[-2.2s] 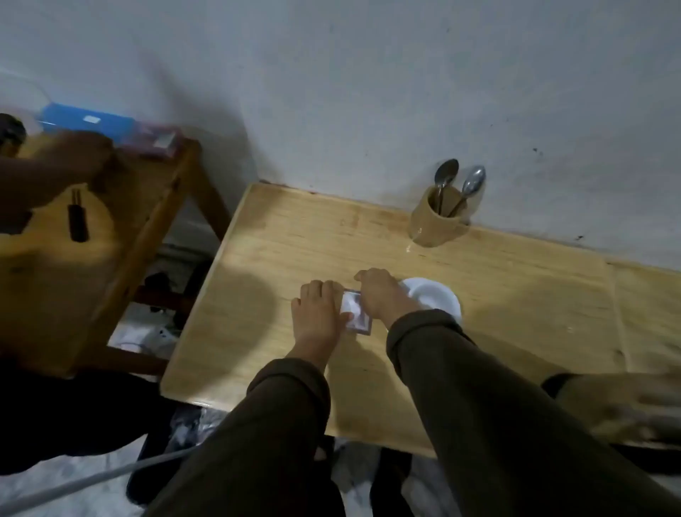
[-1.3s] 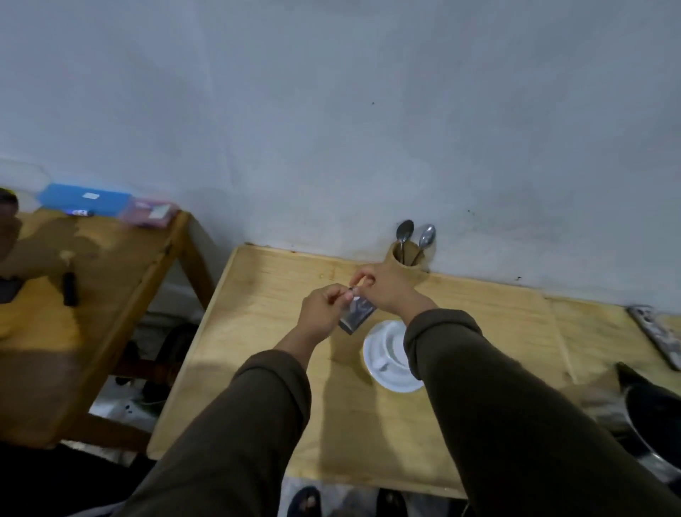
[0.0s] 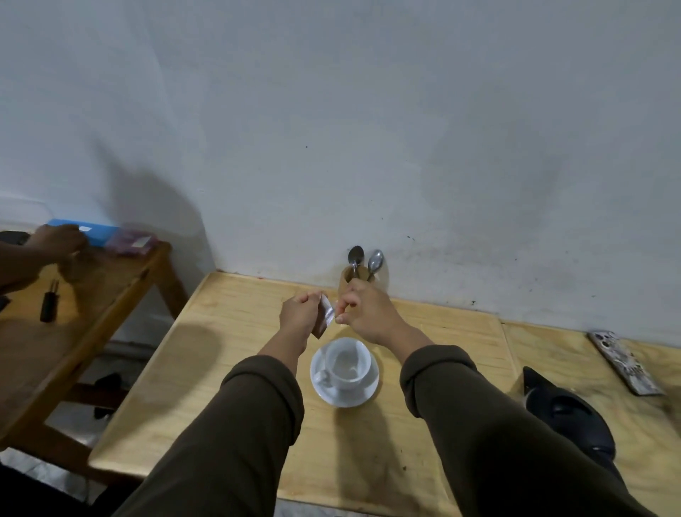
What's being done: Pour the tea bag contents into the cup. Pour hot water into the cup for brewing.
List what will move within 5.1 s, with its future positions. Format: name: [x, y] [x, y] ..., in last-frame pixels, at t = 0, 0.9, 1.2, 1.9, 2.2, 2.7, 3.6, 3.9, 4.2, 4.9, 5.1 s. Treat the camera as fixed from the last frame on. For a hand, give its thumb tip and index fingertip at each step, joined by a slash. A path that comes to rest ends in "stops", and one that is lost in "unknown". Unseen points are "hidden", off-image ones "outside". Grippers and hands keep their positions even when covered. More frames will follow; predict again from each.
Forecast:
silver tea sachet: [323, 314] [344, 355] [348, 344] [352, 337] [351, 342] [346, 349] [286, 368] [288, 373] stops
steel electric kettle with black handle: [564, 426] [564, 426] [564, 426] [564, 426] [564, 426] [564, 426] [564, 426] [564, 426] [564, 426] [564, 426] [517, 433]
left hand: [319, 299]/[330, 307] [336, 341]/[336, 348] [331, 309]/[338, 343] [338, 310]/[342, 340] [347, 312]/[344, 341] [346, 329]/[342, 342] [270, 375]/[271, 375] [271, 384]/[271, 382] [278, 376]/[274, 370] [357, 422]/[332, 390] [362, 422]/[332, 392]
right hand: [336, 319]/[338, 318] [355, 358]/[348, 351] [358, 348]/[355, 349] [361, 343]/[363, 349] [356, 347]/[366, 351] [354, 349]/[354, 343] [287, 373]/[290, 375] [279, 381]/[287, 381] [292, 371]/[296, 365] [494, 426]/[490, 405] [551, 472]/[547, 455]

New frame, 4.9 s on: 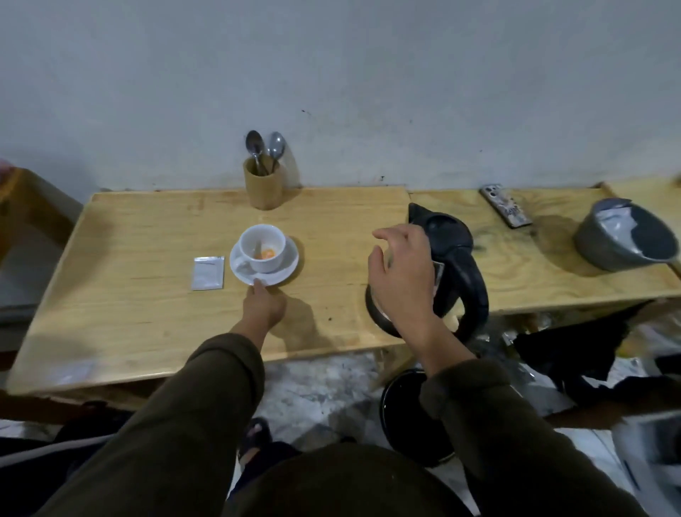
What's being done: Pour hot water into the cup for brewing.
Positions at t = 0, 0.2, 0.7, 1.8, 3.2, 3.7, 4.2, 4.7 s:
steel electric kettle with black handle: [438, 267] [418, 270] [413, 273] [344, 266] [334, 277] stops
left hand: [282, 293]/[255, 275] [287, 293]/[256, 277] [283, 291]/[258, 277] [238, 251]/[245, 273] [244, 256]/[247, 273] stops
right hand: [377, 245]/[375, 232] [423, 268]/[421, 259] [448, 282]/[463, 286] [333, 226]/[355, 231] [299, 231]/[324, 228] [301, 234]/[327, 231] [303, 232]/[329, 230] [309, 234]/[336, 232]

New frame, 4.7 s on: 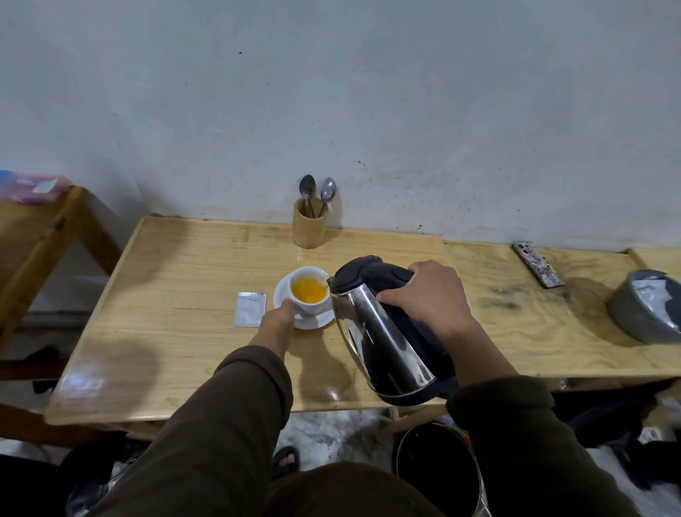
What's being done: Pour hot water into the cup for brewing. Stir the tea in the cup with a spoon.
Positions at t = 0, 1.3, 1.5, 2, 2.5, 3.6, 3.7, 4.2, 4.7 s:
steel electric kettle with black handle: [387, 330] [507, 345] [506, 345] [498, 350] [481, 303] stops
shiny metal spoon: [323, 204] [323, 204] [323, 204] [323, 204] [323, 204] [325, 203] [326, 202] [332, 185] [325, 218]
left hand: [291, 298]/[288, 312] [326, 333]/[295, 318] [329, 335]/[295, 318] [325, 334]/[296, 318] [307, 329]/[300, 324] [280, 297]/[285, 304] [280, 296]/[286, 304] [282, 300]/[282, 311] [289, 296]/[283, 317]
right hand: [379, 294]/[407, 296] [523, 346]/[528, 361] [520, 347]/[524, 364] [506, 349]/[536, 343] [396, 289]/[407, 274] [323, 200]/[328, 201] [322, 200]/[325, 200] [329, 180]/[327, 186] [323, 215]/[321, 227]

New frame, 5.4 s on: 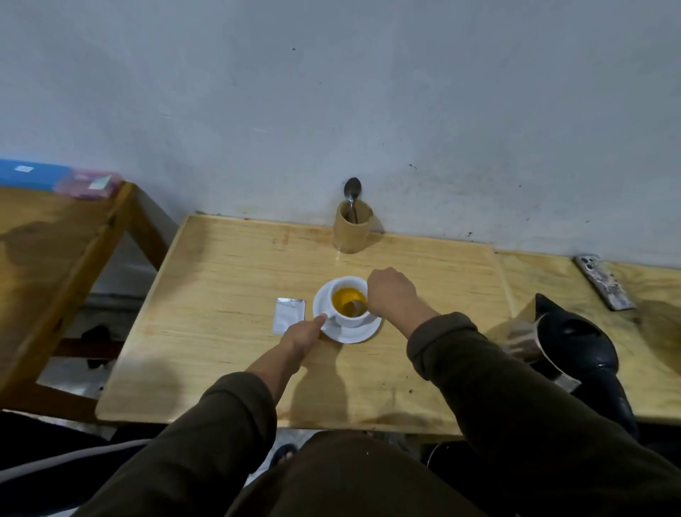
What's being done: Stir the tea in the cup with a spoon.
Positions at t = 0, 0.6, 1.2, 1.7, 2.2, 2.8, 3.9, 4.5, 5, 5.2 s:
shiny metal spoon: [370, 303] [363, 290] [359, 290] [361, 284] [365, 285] [362, 280] [359, 282] [356, 282] [361, 283] [355, 290]
right hand: [372, 295]/[376, 284] [370, 270]/[370, 264] [370, 276]/[359, 279] [368, 278]/[356, 277] [370, 276]/[358, 276] [368, 274]/[358, 273] [364, 276]/[353, 277] [365, 276]/[353, 277] [367, 275]/[355, 275] [363, 278]/[352, 281]

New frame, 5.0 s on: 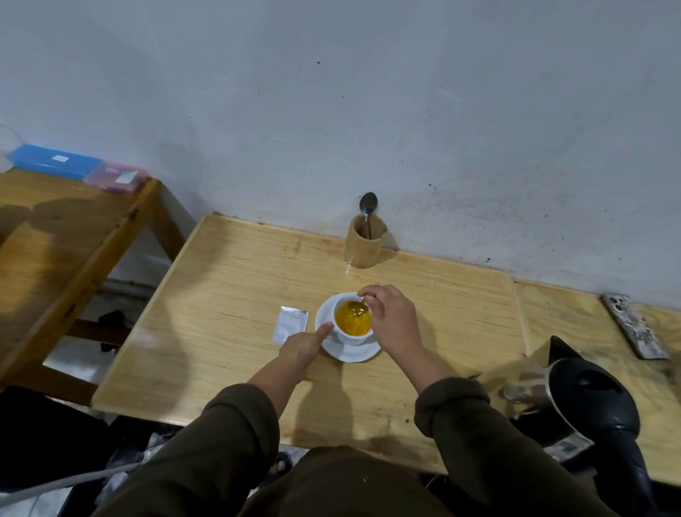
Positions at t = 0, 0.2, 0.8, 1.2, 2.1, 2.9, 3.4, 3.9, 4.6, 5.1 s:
shiny metal spoon: [366, 302] [358, 309] [360, 310] [362, 302] [367, 307] [364, 304] [373, 335] [370, 364] [406, 361] [410, 358]
left hand: [332, 321]/[317, 339] [333, 321]/[317, 339] [331, 321]/[316, 339] [331, 322]/[316, 340] [332, 320]/[316, 341] [333, 321]/[316, 339] [333, 321]/[318, 339] [331, 326]/[322, 345] [341, 353]/[322, 344] [341, 351]/[321, 342]
right hand: [372, 295]/[360, 294] [367, 298]/[356, 300] [369, 297]/[358, 300] [370, 297]/[358, 294] [373, 295]/[363, 296] [371, 301]/[359, 297] [370, 329]/[360, 323] [376, 388]/[369, 383] [404, 392]/[403, 387] [410, 378]/[412, 378]

